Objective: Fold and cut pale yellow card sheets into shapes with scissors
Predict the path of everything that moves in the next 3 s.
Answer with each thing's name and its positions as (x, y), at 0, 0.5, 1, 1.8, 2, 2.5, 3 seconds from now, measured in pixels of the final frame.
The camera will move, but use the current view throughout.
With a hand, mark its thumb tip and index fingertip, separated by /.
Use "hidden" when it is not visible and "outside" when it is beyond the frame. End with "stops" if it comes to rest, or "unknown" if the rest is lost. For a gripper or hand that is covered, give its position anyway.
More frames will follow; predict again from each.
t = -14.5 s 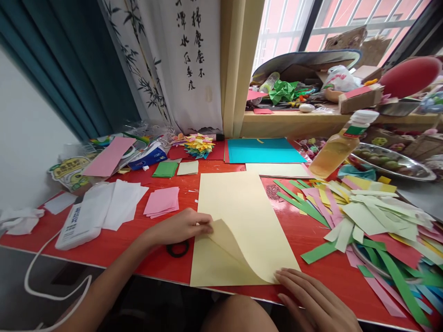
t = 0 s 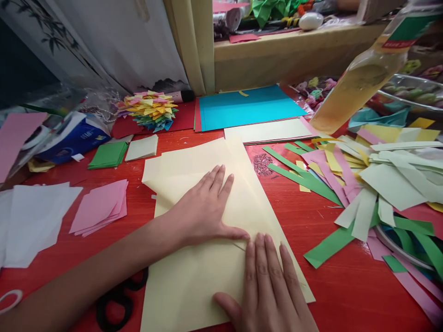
folded pale yellow card sheet: (225, 198) (216, 189) (216, 193) (210, 197) (209, 198) (209, 204) (200, 210)
left hand: (250, 238)/(232, 177) (251, 235)/(244, 190) (233, 236)/(244, 197) (163, 190)/(177, 173) (159, 186)/(172, 171) (154, 186)/(170, 171) (151, 223)/(156, 194)
right hand: (219, 283)/(249, 244) (261, 308)/(272, 272) (263, 292)/(273, 264) (288, 318)/(280, 274) outside/(288, 283) outside/(295, 294) outside/(240, 312)

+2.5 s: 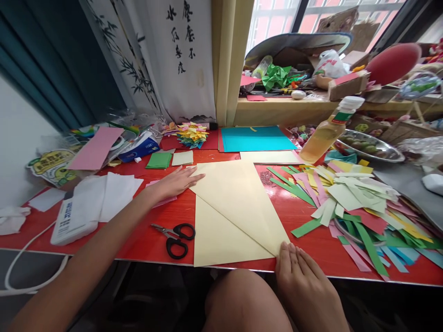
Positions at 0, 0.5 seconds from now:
left hand: (195, 183)/(204, 175) (197, 203)/(196, 188)
right hand: (290, 265)/(285, 246) (269, 270)/(255, 247)

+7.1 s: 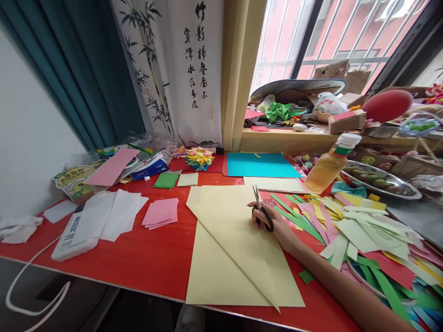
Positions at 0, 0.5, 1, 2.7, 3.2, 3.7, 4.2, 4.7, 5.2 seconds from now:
folded pale yellow card sheet: (234, 231) (234, 231) (234, 231) (234, 231) (234, 231) (234, 231) (234, 231) (234, 229) (212, 250)
right hand: (254, 209)/(249, 206) (254, 210)/(249, 208) (254, 214)/(250, 210) (253, 216)/(249, 212) (253, 216)/(249, 213) (253, 216)/(249, 213) (253, 215)/(249, 213) (250, 220)/(247, 215) (261, 209)/(258, 208)

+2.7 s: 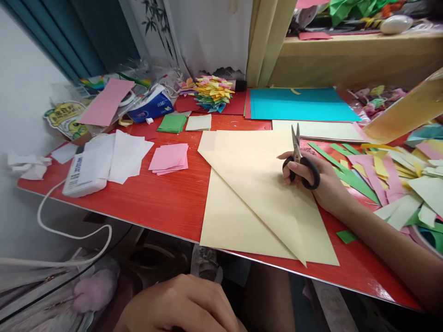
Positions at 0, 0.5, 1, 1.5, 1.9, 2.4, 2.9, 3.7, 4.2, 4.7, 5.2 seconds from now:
folded pale yellow card sheet: (255, 180) (255, 180) (255, 180) (255, 180) (256, 178) (228, 199) (226, 192) stops
black-handled scissors: (298, 161) (299, 161) (298, 161) (299, 162) (295, 164) (314, 152) (310, 154) (307, 155) stops
right hand: (289, 162)/(280, 159) (288, 163)/(280, 160) (288, 163)/(281, 160) (289, 162)/(281, 160) (284, 168)/(278, 162) (303, 153)/(296, 153) (300, 154)/(291, 153) (297, 156)/(289, 156) (295, 157)/(288, 156) stops

